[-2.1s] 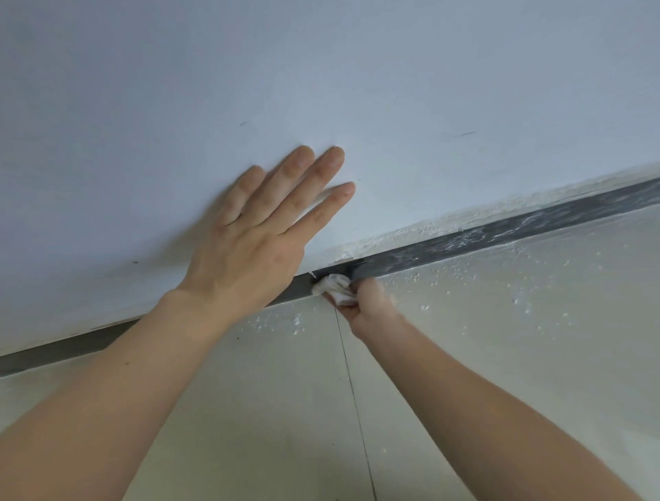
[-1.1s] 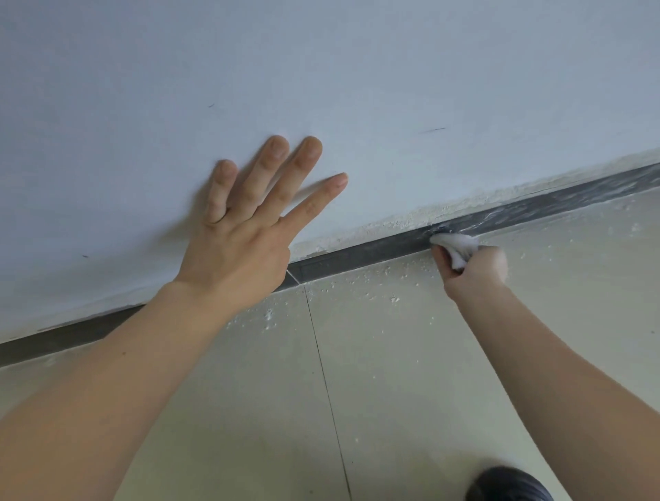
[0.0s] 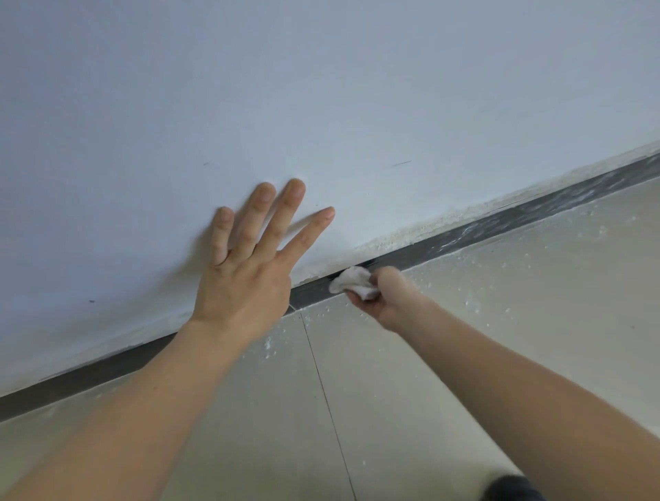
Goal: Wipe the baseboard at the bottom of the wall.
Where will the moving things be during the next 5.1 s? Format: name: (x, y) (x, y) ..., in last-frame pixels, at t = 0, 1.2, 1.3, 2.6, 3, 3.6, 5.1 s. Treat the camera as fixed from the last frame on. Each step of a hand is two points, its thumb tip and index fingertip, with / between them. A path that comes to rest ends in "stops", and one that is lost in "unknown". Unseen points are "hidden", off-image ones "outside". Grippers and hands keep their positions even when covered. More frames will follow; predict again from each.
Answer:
crumpled white cloth: (354, 282) (495, 264) (507, 262) hidden (469, 259) (563, 219) (597, 209)
left hand: (259, 256)/(331, 204) (397, 237)/(438, 181) (414, 229)/(464, 169) (405, 208)/(467, 152) (504, 170)/(562, 125) (493, 171)/(550, 123) (569, 173)/(638, 122)

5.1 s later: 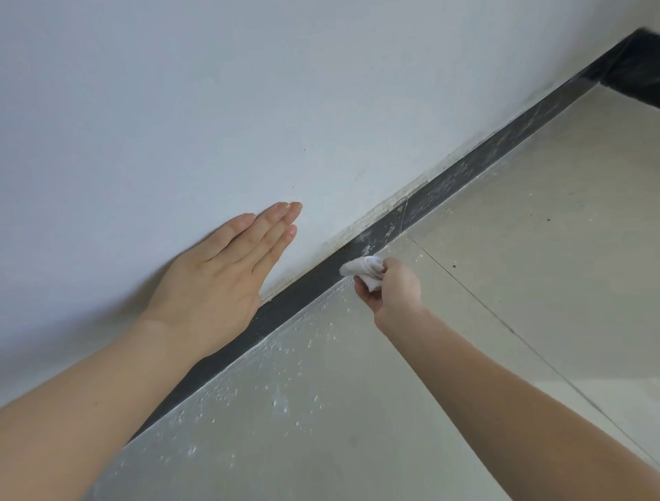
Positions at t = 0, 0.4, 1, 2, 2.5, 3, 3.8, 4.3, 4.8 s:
crumpled white cloth: (364, 271) (332, 270) (292, 323) (385, 252) (434, 214) (473, 188) (458, 237) (394, 255) (451, 186)
right hand: (370, 267)/(372, 265) (344, 261)/(347, 251) (295, 318)/(289, 316) unknown

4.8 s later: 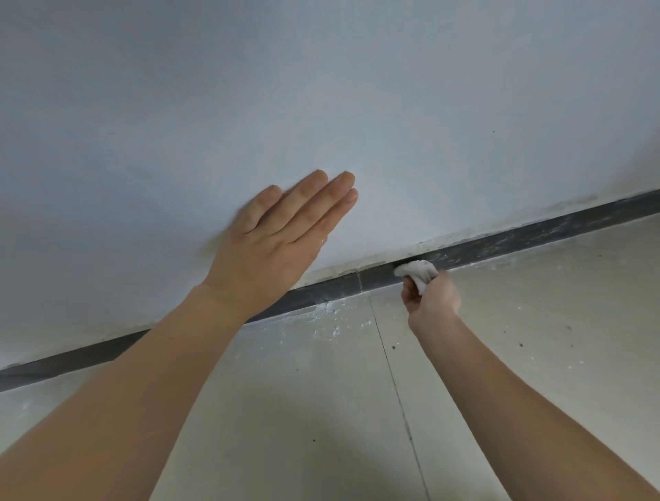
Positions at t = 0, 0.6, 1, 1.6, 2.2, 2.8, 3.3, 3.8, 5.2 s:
crumpled white cloth: (418, 273) (359, 278) (291, 336) (403, 293) (447, 277) (446, 264) (354, 278) (443, 273) (563, 248)
left hand: (317, 221)/(355, 189) (304, 218)/(354, 188) (299, 220)/(350, 192) (305, 223)/(353, 187) (325, 227)/(353, 184) (326, 231)/(351, 185) (320, 232)/(354, 186) (350, 232)/(394, 183) (394, 220)/(442, 165)
right hand: (424, 276)/(413, 272) (364, 286)/(359, 281) (297, 328)/(292, 328) (402, 295)/(399, 289) (444, 278)/(446, 273) (457, 269)/(450, 260) (361, 280)/(354, 275) (442, 276)/(440, 272) (565, 249)/(572, 246)

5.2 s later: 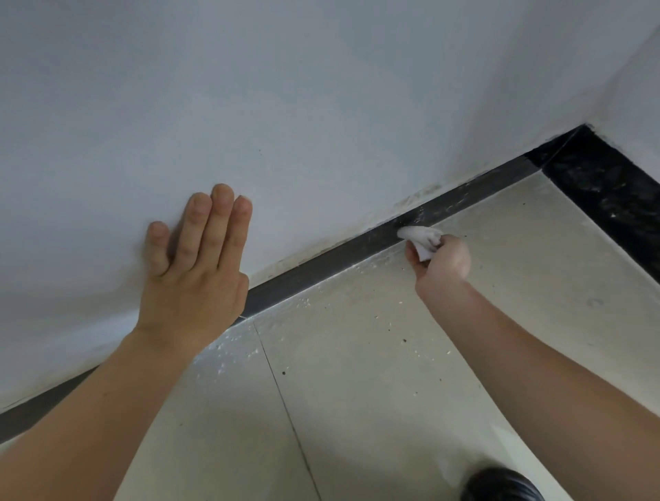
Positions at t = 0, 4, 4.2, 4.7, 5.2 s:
crumpled white cloth: (422, 240) (530, 196) (445, 223) (531, 164) (491, 217)
left hand: (221, 251)/(240, 189) (383, 215)/(421, 149) (387, 212)/(434, 159) (465, 170)/(524, 121) (513, 145)/(532, 118)
right hand: (426, 239)/(427, 237) (535, 204)/(518, 196) (454, 199)/(451, 212) (541, 140)/(538, 162) (500, 201)/(508, 197)

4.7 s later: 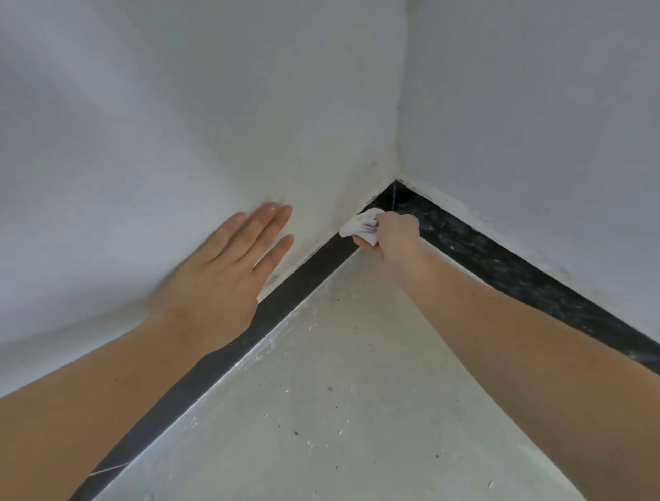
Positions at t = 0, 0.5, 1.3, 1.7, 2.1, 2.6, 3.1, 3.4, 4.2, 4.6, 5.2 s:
crumpled white cloth: (363, 225) (343, 283) (335, 253) (387, 226) (359, 253) (388, 217) (393, 204) (330, 265) (300, 297) (302, 287) (261, 327)
left hand: (259, 277)/(294, 222) (299, 241)/(324, 203) (299, 251)/(322, 220) (301, 249)/(317, 218) (303, 251)/(322, 216) (301, 248)/(328, 210) (302, 249)/(330, 204) (309, 248)/(331, 200) (273, 252)/(301, 212) (245, 258)/(274, 219) (255, 259)/(287, 214)
right hand: (358, 207)/(373, 219) (349, 264)/(350, 262) (341, 250)/(338, 252) (399, 220)/(392, 224) (358, 249)/(351, 258) (392, 221)/(378, 229) (398, 206)/(385, 214) (335, 269)/(331, 264) (302, 298)/(299, 299) (301, 298)/(297, 288) (272, 345)/(263, 330)

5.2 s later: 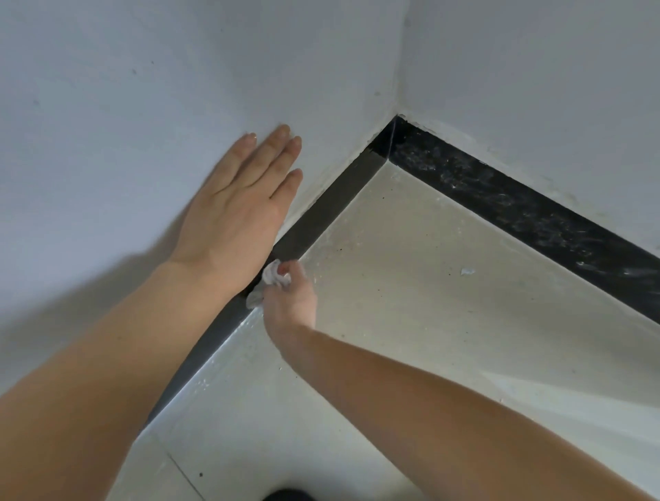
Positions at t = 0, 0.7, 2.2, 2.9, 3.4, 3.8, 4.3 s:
crumpled white cloth: (268, 281) (360, 214) (393, 141) (407, 159) (403, 150) (429, 161) (465, 177)
left hand: (265, 200)/(294, 149) (285, 202)/(311, 159) (322, 193)/(331, 140) (322, 198)/(332, 140) (322, 195)/(328, 139) (323, 191)/(326, 135) (327, 188)/(325, 129)
right hand: (282, 299)/(271, 284) (361, 211)/(356, 207) (434, 162)/(437, 174) (436, 192)/(432, 200) (407, 173)/(409, 178) (437, 208)/(435, 212) (482, 200)/(476, 201)

